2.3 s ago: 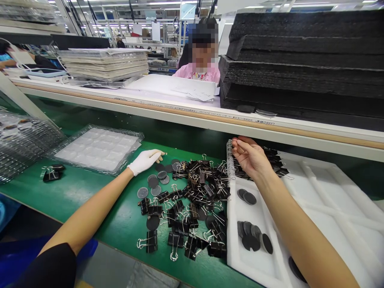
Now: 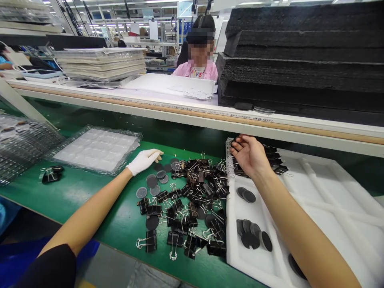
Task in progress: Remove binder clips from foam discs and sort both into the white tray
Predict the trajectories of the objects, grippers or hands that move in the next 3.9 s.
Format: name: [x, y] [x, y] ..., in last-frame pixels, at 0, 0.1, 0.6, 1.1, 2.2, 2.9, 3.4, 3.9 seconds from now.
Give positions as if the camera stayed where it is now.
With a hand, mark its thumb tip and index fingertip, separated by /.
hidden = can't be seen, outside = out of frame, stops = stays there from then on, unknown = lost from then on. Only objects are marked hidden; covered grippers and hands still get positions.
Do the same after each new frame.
left hand: [159, 152]/[162, 155] [159, 152]/[162, 155] [159, 152]/[162, 155] [159, 152]/[162, 155] [159, 152]/[162, 154] [162, 154]/[165, 153] [193, 173]/[196, 151] [193, 178]/[200, 173]

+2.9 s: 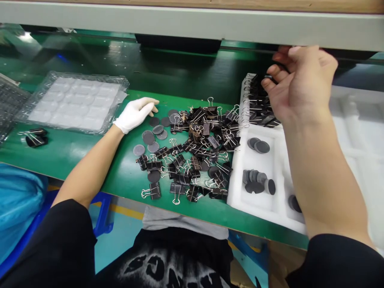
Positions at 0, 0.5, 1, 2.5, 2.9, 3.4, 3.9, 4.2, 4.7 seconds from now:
left hand: [152, 104]/[158, 103] [194, 125]/[199, 95] [194, 131]/[203, 124] unknown
right hand: [284, 55]/[287, 54] [272, 63]/[280, 51] [263, 59]/[276, 52] [281, 43]/[281, 54] [281, 49]/[280, 57] [287, 50]/[282, 57] [290, 50]/[282, 55] [289, 51]/[284, 60] [284, 53]/[287, 58]

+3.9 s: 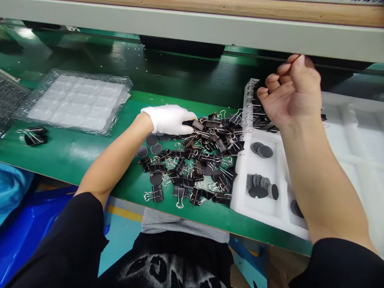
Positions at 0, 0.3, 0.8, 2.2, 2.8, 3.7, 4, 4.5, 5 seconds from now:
right hand: [300, 59]/[289, 62] [298, 59]/[291, 67] [292, 61]/[293, 66] [293, 55]/[290, 64] [295, 56]/[289, 65] [292, 55]/[288, 62] [289, 56]/[291, 62] [289, 57]/[289, 61] [291, 59]/[292, 61]

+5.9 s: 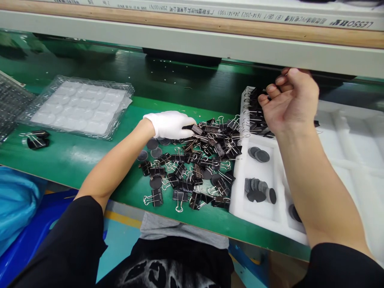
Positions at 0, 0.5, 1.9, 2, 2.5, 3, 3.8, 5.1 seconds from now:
right hand: [288, 71]/[285, 75] [288, 71]/[288, 74] [292, 72]/[292, 77] [293, 73]/[293, 77] [293, 72]/[290, 75] [288, 72]/[288, 74] [288, 76]/[283, 75] [293, 75]/[290, 77]

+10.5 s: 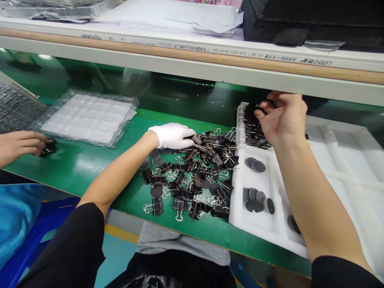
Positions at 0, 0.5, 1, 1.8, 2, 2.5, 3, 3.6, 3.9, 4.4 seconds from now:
left hand: [193, 143]/[195, 141] [193, 143]/[195, 141] [193, 142]/[195, 139] [143, 172]/[148, 154] [147, 168]/[150, 157] [175, 134]/[176, 128] [187, 133]/[189, 131] [187, 136]/[188, 132] stops

